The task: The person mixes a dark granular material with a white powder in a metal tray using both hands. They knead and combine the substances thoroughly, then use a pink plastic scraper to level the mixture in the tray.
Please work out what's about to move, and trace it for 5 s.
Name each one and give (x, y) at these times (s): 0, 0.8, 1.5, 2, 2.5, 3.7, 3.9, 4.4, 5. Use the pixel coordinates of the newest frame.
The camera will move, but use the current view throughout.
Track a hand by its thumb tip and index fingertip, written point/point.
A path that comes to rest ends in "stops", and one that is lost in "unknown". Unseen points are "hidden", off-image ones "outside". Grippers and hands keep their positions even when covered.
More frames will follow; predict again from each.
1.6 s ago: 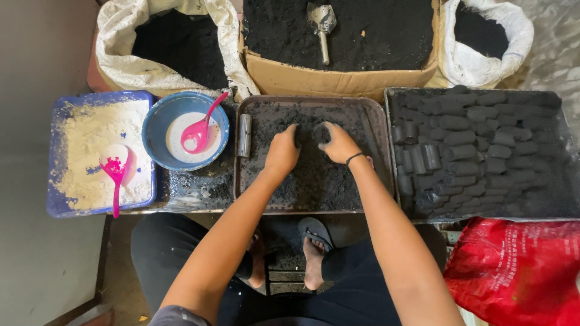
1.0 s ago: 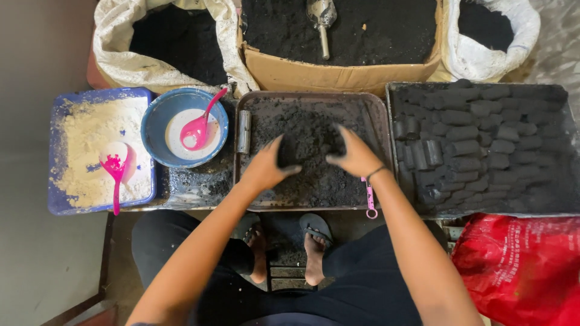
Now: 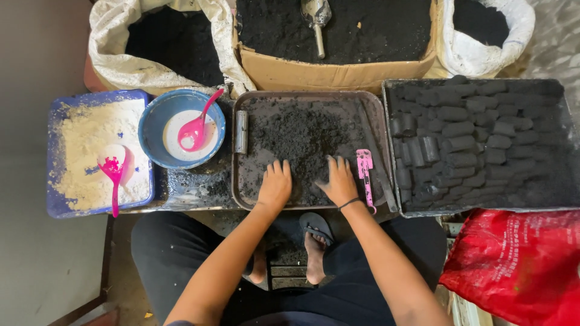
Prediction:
left hand: (285, 176)/(284, 161) (280, 156)/(276, 154) (306, 150)/(302, 130) (308, 160)/(295, 126) (289, 193)/(273, 136) (307, 162)/(295, 130) (298, 165)/(295, 131) (296, 160)/(294, 131) (303, 160)/(296, 126)
right hand: (317, 182)/(329, 157) (322, 134)/(327, 127) (320, 133)/(321, 125) (325, 127)/(321, 127) (321, 169)/(335, 122) (304, 161)/(312, 136) (302, 159)/(312, 136) (310, 154)/(315, 132) (317, 151)/(322, 118)

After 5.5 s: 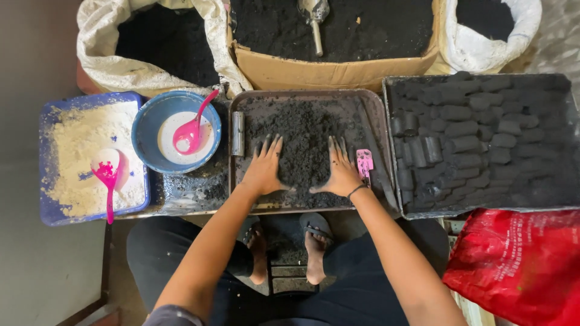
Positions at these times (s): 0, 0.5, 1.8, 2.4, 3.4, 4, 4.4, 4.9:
left hand: (292, 191)/(282, 138) (301, 168)/(289, 137) (281, 155)/(286, 134) (307, 142)/(297, 122) (302, 186)/(282, 134) (313, 173)/(294, 136) (313, 167)/(304, 134) (299, 156)/(294, 134)
right hand: (306, 191)/(329, 138) (299, 176)/(323, 132) (333, 152)/(327, 135) (316, 143)/(318, 127) (300, 181)/(326, 132) (299, 171)/(322, 134) (308, 165)/(313, 129) (322, 145)/(321, 130)

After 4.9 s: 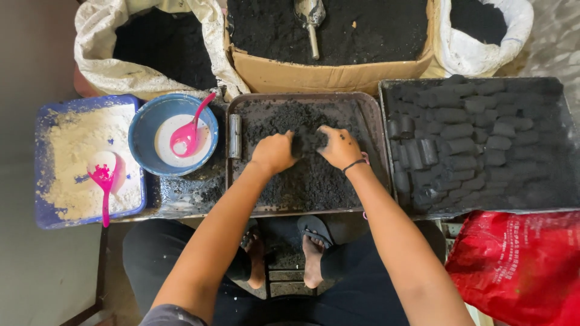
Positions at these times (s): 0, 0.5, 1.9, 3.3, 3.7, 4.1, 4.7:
left hand: (297, 160)/(292, 139) (293, 150)/(294, 138) (302, 159)/(285, 128) (301, 145)/(299, 128) (297, 169)/(275, 137) (294, 197)/(273, 143) (300, 181)/(289, 136)
right hand: (320, 149)/(318, 134) (323, 145)/(317, 132) (293, 136)/(299, 119) (316, 142)/(314, 122) (322, 174)/(335, 136) (310, 196)/(330, 144) (306, 178)/(321, 133)

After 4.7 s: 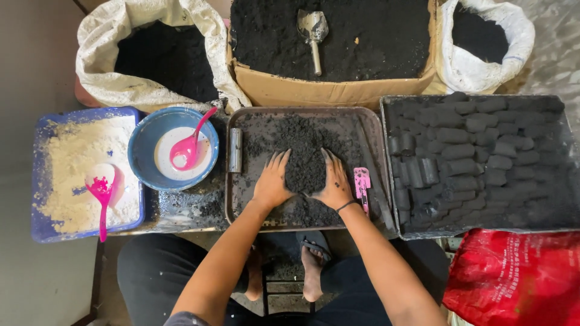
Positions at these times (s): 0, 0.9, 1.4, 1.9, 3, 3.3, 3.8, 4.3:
left hand: (300, 196)/(290, 150) (277, 168)/(282, 157) (291, 164)/(287, 146) (289, 156)/(290, 142) (286, 182)/(268, 151) (284, 224)/(270, 165) (294, 195)/(284, 152) (285, 181)/(288, 157)
right hand: (306, 193)/(321, 148) (324, 174)/(319, 154) (318, 168)/(321, 149) (313, 161)/(319, 142) (331, 175)/(335, 161) (315, 225)/(327, 167) (303, 198)/(317, 150) (307, 184)/(320, 154)

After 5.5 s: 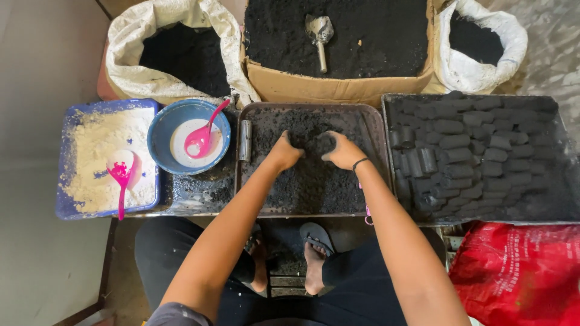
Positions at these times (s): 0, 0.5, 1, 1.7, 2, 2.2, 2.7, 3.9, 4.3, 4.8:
left hand: (305, 155)/(294, 139) (309, 142)/(302, 138) (306, 138)/(305, 133) (309, 122)/(299, 126) (298, 148)/(277, 127) (303, 186)/(280, 139) (309, 177)/(293, 128) (288, 160)/(289, 152) (296, 161)/(292, 135) (301, 147)/(297, 134)
right hand: (320, 160)/(327, 140) (320, 154)/(325, 134) (323, 140)/(321, 131) (319, 136)/(322, 136) (324, 151)/(345, 131) (323, 159)/(348, 133) (305, 149)/(327, 121) (321, 149)/(322, 130) (319, 147)/(319, 129) (316, 141)/(318, 129)

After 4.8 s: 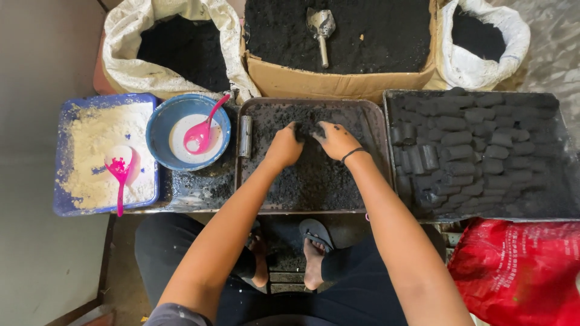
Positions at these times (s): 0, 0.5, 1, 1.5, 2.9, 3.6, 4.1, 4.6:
left hand: (303, 142)/(298, 129) (302, 135)/(298, 122) (307, 132)/(302, 125) (301, 132)/(301, 133) (293, 173)/(286, 158) (304, 141)/(298, 132) (308, 208)/(311, 180) (305, 199)/(311, 181)
right hand: (319, 136)/(320, 124) (318, 140)/(321, 121) (321, 133)/(324, 141) (316, 137)/(317, 135) (323, 160)/(328, 151) (318, 138)/(321, 136) (326, 203)/(329, 178) (327, 198)/(328, 181)

